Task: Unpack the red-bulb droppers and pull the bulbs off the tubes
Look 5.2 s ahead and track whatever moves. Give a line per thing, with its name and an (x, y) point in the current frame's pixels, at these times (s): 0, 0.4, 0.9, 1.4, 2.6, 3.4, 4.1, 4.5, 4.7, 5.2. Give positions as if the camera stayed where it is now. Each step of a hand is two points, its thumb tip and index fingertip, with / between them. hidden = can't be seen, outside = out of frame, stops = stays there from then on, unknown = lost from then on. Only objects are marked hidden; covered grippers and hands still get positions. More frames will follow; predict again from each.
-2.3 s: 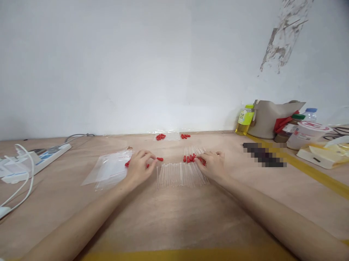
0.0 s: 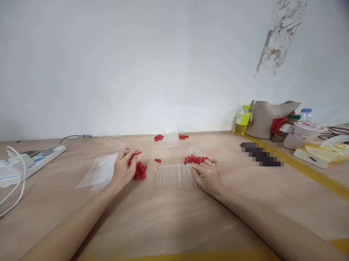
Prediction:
red rubber bulb: (136, 154) (134, 156) (128, 163) hidden hidden hidden hidden hidden hidden hidden
clear dropper tube: (192, 167) (188, 174) (188, 175) (189, 176) hidden hidden hidden hidden hidden hidden
red rubber bulb: hidden hidden hidden (200, 158) (180, 183) (198, 171) (202, 165) stops
clear dropper tube: hidden hidden hidden hidden (173, 183) (159, 174) (159, 173) (160, 176) hidden hidden
left hand: (136, 156)/(139, 151) (136, 158)/(133, 158) (137, 161)/(135, 162) (146, 168)/(148, 166) (171, 185)/(175, 182) (154, 177)/(158, 174) (157, 173)/(161, 172) (165, 186)/(167, 175) (164, 191)/(168, 175) (157, 188)/(164, 175)
right hand: (194, 168)/(190, 168) (184, 181)/(185, 173) (184, 182)/(186, 172) (201, 158)/(200, 158) (184, 183)/(186, 184) (198, 171)/(195, 170) (205, 166)/(206, 167) (204, 168)/(205, 169) (204, 168)/(205, 169) (208, 162)/(210, 164)

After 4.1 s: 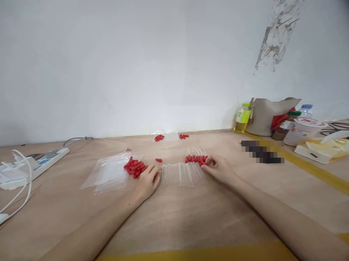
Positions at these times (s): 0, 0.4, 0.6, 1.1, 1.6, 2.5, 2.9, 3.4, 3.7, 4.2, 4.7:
red rubber bulb: hidden hidden hidden hidden (210, 158) (199, 159) (185, 181) (184, 185) (187, 185) (213, 161) (209, 165)
clear dropper tube: hidden hidden hidden hidden hidden (190, 161) (175, 183) (175, 185) (177, 184) (160, 168) (160, 175)
left hand: (159, 172)/(162, 171) (167, 185)/(168, 174) (165, 190)/(169, 174) (159, 187)/(165, 174) (159, 185)/(165, 170) (160, 178)/(162, 161) (170, 183)/(172, 181) (169, 184)/(172, 185) (166, 183)/(169, 183) (158, 171)/(163, 168) (166, 180)/(168, 172)
right hand: (205, 165)/(207, 165) (205, 167)/(206, 167) (205, 166)/(206, 167) (208, 161)/(211, 162) (206, 160)/(208, 163) (196, 163)/(197, 165) (186, 183)/(186, 181) (187, 185)/(187, 187) (192, 183)/(191, 185) (212, 164)/(211, 163) (209, 165)/(209, 167)

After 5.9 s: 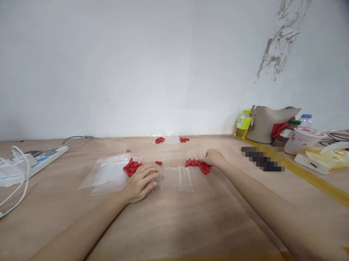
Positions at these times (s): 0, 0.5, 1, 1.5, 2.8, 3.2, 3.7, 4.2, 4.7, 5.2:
red rubber bulb: (206, 161) (194, 168) (183, 188) (209, 164) (209, 175) stops
clear dropper tube: hidden (185, 167) (174, 188) (155, 167) (156, 179) hidden hidden hidden hidden hidden
red rubber bulb: hidden hidden hidden hidden (215, 164) (208, 158) (185, 185) (185, 192) (205, 174) (216, 174)
clear dropper tube: hidden hidden hidden hidden (206, 157) (199, 150) (174, 185) (176, 190) (154, 175) (153, 174)
left hand: (154, 182)/(161, 175) (156, 181)/(162, 169) (169, 189)/(171, 189) (147, 172)/(153, 167) (155, 191)/(159, 175) (152, 178)/(157, 169) (169, 186)/(172, 184) (167, 189)/(171, 190) (153, 177)/(156, 177) (150, 175)/(154, 174)
right hand: (203, 161)/(206, 161) (193, 170)/(192, 170) (184, 189)/(182, 187) (212, 164)/(207, 163) (209, 162)/(214, 166) (210, 160)/(210, 161) (189, 185)/(188, 184) (187, 191)/(188, 192) (204, 175)/(201, 176) (219, 176)/(218, 174)

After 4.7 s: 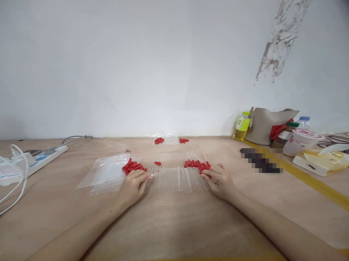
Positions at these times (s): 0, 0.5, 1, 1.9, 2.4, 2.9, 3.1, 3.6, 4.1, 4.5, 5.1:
red rubber bulb: (203, 173) (214, 174) (209, 177) (214, 185) (217, 172) (217, 172) (217, 172) (217, 172) (217, 172) hidden hidden
red rubber bulb: hidden hidden hidden hidden hidden (209, 164) (208, 155) (180, 189) (187, 181) (212, 163) (214, 170)
clear dropper tube: hidden hidden hidden hidden hidden hidden (200, 148) (173, 188) (162, 181) (150, 168) (150, 178)
left hand: (152, 177)/(155, 177) (150, 174)/(153, 174) (155, 184)/(157, 175) (153, 183)/(157, 175) (154, 183)/(157, 175) (153, 182)/(156, 175) (154, 181)/(157, 171) (168, 188)/(171, 184) (158, 182)/(159, 184) (148, 171)/(154, 167) (153, 181)/(156, 173)
right hand: (202, 175)/(200, 176) (218, 177)/(216, 174) (213, 179)/(214, 177) (220, 188)/(222, 190) (214, 169)/(217, 175) (205, 161)/(211, 166) (204, 154)/(206, 160) (182, 188)/(183, 186) (192, 182)/(191, 184) (213, 165)/(210, 163) (214, 173)/(217, 173)

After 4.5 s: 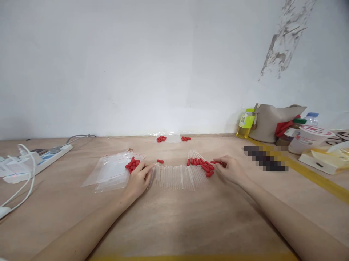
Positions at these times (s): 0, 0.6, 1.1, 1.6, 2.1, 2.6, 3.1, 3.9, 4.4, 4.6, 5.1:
red rubber bulb: (216, 162) (218, 168) (219, 171) (220, 168) (220, 168) (220, 168) (220, 168) hidden hidden hidden hidden
clear dropper tube: (153, 167) (153, 176) hidden hidden hidden hidden hidden hidden hidden hidden hidden
red rubber bulb: hidden hidden hidden (209, 163) (189, 175) (184, 184) (183, 189) (217, 158) (214, 167) (213, 169) (216, 169)
clear dropper tube: hidden hidden hidden hidden (174, 172) (174, 184) (175, 188) (152, 168) (153, 176) (154, 178) hidden
left hand: (151, 170)/(156, 166) (155, 179)/(159, 171) (155, 182)/(159, 172) (154, 178)/(157, 169) (158, 176)/(161, 163) (170, 184)/(171, 184) (169, 185)/(171, 187) (150, 171)/(156, 165) (154, 176)/(157, 175) (157, 178)/(158, 176) (158, 179)/(159, 178)
right hand: (216, 164)/(212, 162) (217, 171)/(219, 171) (218, 165)/(220, 170) (205, 162)/(212, 166) (190, 174)/(191, 175) (186, 184)/(186, 185) (190, 187)/(186, 189) (218, 162)/(216, 159) (216, 169)/(217, 169) (213, 167)/(216, 172) (210, 159)/(211, 163)

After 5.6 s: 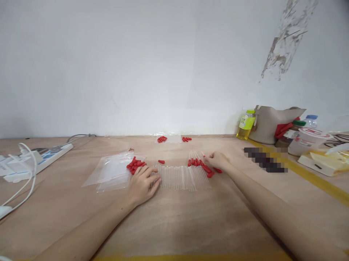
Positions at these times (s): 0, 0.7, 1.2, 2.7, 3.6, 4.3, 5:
red rubber bulb: (207, 160) (184, 182) (185, 187) (214, 168) (216, 170) (216, 170) hidden
clear dropper tube: (202, 155) (175, 183) (176, 187) (156, 177) hidden hidden hidden
red rubber bulb: hidden hidden hidden hidden (202, 163) (188, 186) (213, 159)
clear dropper tube: hidden hidden hidden hidden (198, 156) (181, 186) (157, 161)
left hand: (159, 179)/(161, 178) (171, 184)/(174, 181) (172, 185)/(174, 186) (160, 181)/(160, 172) (162, 189)/(168, 188) (176, 185)/(181, 183) (151, 167)/(157, 161)
right hand: (206, 157)/(210, 165) (191, 183)/(191, 185) (186, 187)/(186, 188) (213, 169)/(217, 169) (201, 160)/(206, 163) (191, 186)/(188, 185) (216, 162)/(214, 160)

